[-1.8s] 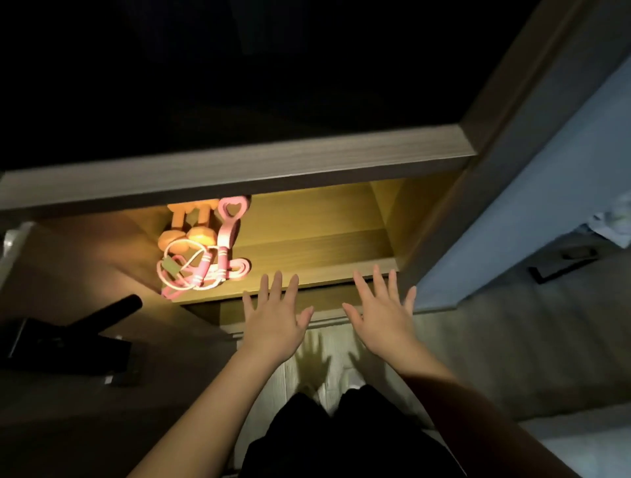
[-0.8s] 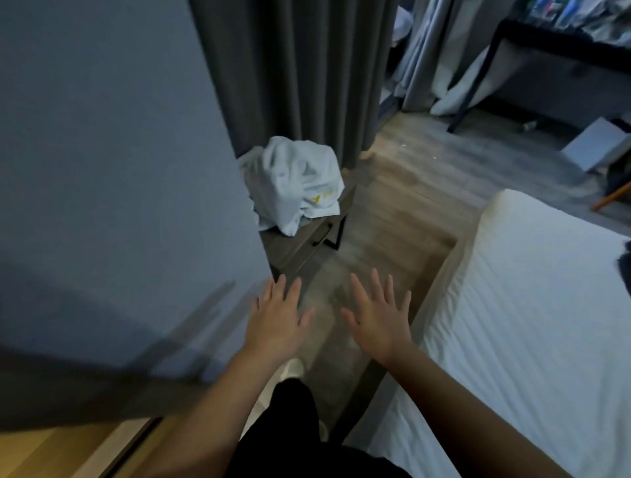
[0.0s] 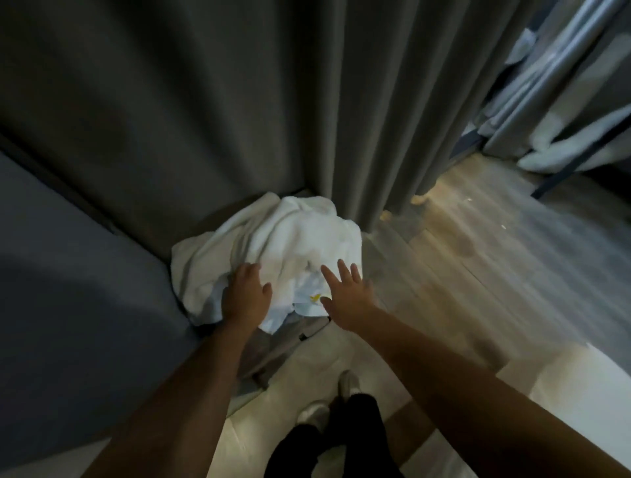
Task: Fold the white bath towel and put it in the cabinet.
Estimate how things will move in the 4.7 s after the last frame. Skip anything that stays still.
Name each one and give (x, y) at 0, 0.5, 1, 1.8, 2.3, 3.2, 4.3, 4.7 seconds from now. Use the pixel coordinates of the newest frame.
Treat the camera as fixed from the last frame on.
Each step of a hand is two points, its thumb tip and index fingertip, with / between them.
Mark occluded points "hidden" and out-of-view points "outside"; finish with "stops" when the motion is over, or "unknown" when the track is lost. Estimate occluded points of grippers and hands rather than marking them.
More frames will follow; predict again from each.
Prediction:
white bath towel with gold logo: (293, 251) (277, 252) (274, 222) (198, 65) outside (248, 296) hidden hidden
left hand: (268, 285)/(257, 268) (250, 252)/(245, 253) (206, 102)/(200, 112) outside unknown
right hand: (320, 295)/(324, 264) (307, 246)/(307, 250) (293, 174)/(304, 175) outside unknown

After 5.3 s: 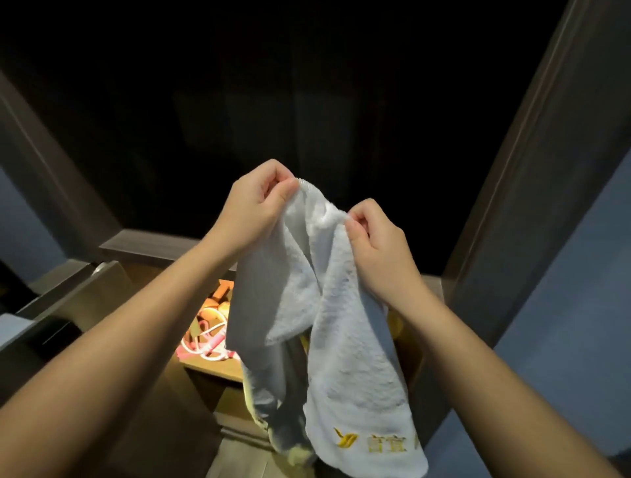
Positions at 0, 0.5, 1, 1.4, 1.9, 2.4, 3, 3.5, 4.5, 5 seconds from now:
white bath towel with gold logo: (315, 330) (259, 477) outside outside outside outside outside outside outside outside
left hand: (294, 181)/(296, 193) (200, 354)/(205, 362) outside outside outside outside outside outside outside outside
right hand: (345, 217)/(345, 230) (309, 363)/(308, 374) outside outside outside outside outside outside outside outside

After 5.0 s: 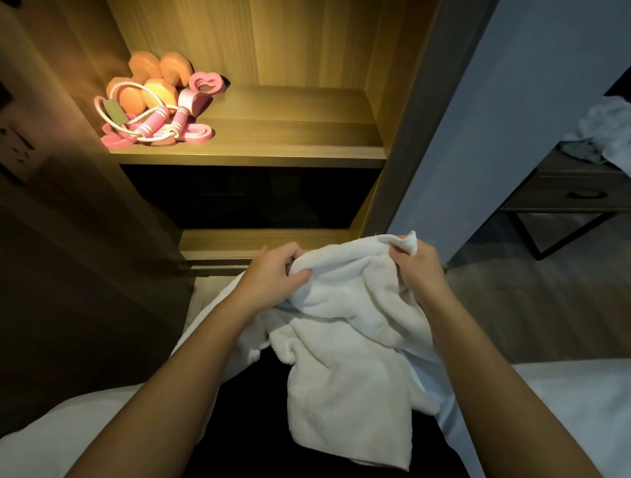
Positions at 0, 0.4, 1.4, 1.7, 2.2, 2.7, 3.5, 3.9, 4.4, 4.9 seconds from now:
white bath towel with gold logo: (335, 335) (331, 326) (328, 331) (328, 329) (330, 324) (331, 316) (329, 319) (334, 327) (329, 327) (318, 297)
left hand: (308, 271)/(302, 271) (274, 253)/(263, 261) (275, 258)/(274, 267) (272, 244)/(277, 249) (265, 231)/(270, 246) (253, 232)/(261, 243) (245, 261)/(253, 249) (279, 249)/(290, 238) (267, 257)/(273, 241) (214, 205)/(217, 198)
right hand: (394, 240)/(387, 241) (407, 232)/(400, 232) (386, 241)/(376, 244) (381, 240)/(375, 242) (386, 229)/(385, 231) (386, 231)/(384, 230) (374, 227)/(373, 226) (306, 260)/(301, 233) (321, 235)/(317, 238) (359, 206)/(357, 206)

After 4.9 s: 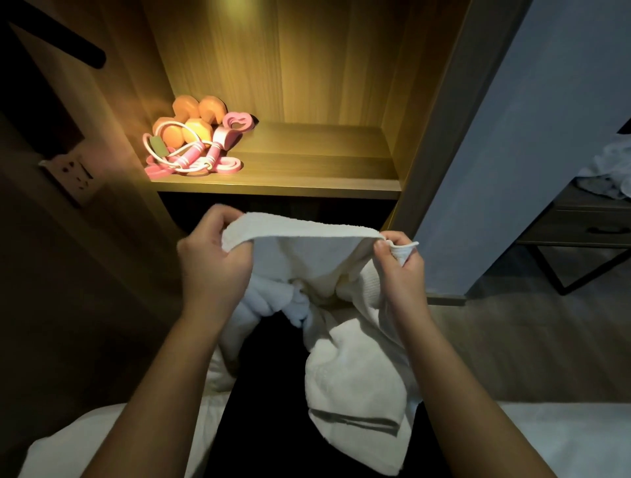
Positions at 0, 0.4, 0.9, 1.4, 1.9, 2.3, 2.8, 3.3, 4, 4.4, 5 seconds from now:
white bath towel with gold logo: (335, 320) (350, 353) (345, 326) (348, 341) (339, 327) (337, 317) (338, 322) (339, 327) (341, 334) (344, 350) (340, 351)
left hand: (246, 232)/(249, 226) (307, 255)/(301, 266) (241, 254)/(248, 268) (317, 232)/(322, 243) (281, 257)/(283, 262) (237, 240)/(245, 236) (277, 228)/(281, 251) (266, 246)/(279, 251) (294, 260)/(301, 279) (322, 277)/(329, 287) (322, 291)/(326, 297)
right hand: (375, 236)/(373, 237) (322, 277)/(313, 252) (413, 230)/(410, 232) (329, 262)/(325, 225) (390, 235)/(385, 233) (422, 221)/(415, 222) (357, 248)/(356, 208) (379, 237)/(375, 253) (371, 266)/(370, 274) (351, 290)/(332, 284) (335, 293)/(342, 290)

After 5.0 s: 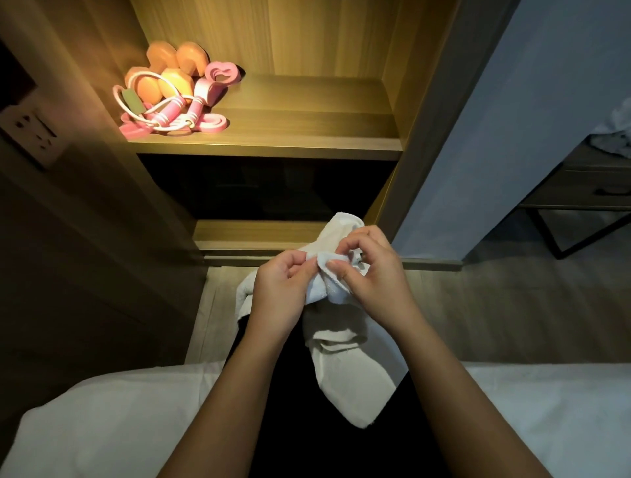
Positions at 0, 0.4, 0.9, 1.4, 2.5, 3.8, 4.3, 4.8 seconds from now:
white bath towel with gold logo: (335, 320) (336, 321) (343, 325) (357, 307) (371, 302) (345, 36) (319, 60) (356, 164)
left hand: (316, 259)/(321, 264) (318, 257)/(321, 268) (332, 266)/(326, 265) (361, 232)/(335, 232) (350, 231)/(340, 245) outside outside (287, 104)/(272, 107)
right hand: (330, 260)/(338, 257) (331, 268)/(340, 266) (334, 248)/(338, 253) (340, 207)/(344, 209) (352, 188)/(355, 199) outside unknown

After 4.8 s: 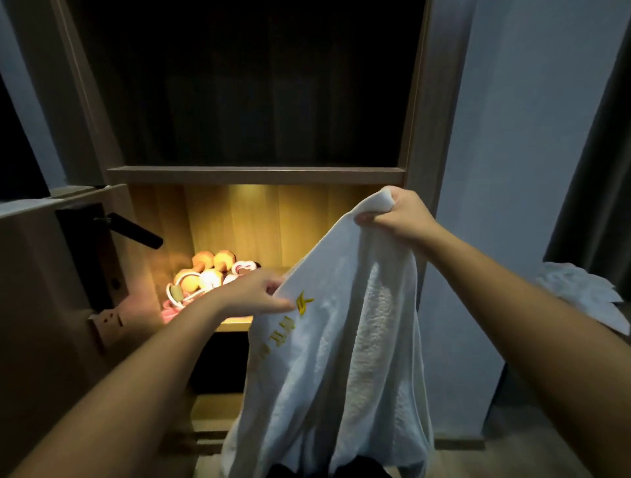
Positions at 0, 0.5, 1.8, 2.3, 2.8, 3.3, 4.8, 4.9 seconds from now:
white bath towel with gold logo: (340, 345) (345, 338) (304, 381) (298, 406) outside outside (319, 477) outside
left hand: (295, 307)/(285, 310) (275, 271)/(264, 284) (284, 342)/(273, 339) (317, 353)/(311, 342) outside outside (280, 448)/(277, 440) (270, 437)/(275, 436)
right hand: (354, 214)/(365, 204) (389, 210)/(399, 210) (348, 329)/(348, 321) (322, 342)/(325, 333) (349, 448)/(360, 447) (347, 452)/(363, 451) (348, 448)/(360, 447) (349, 447)/(361, 442)

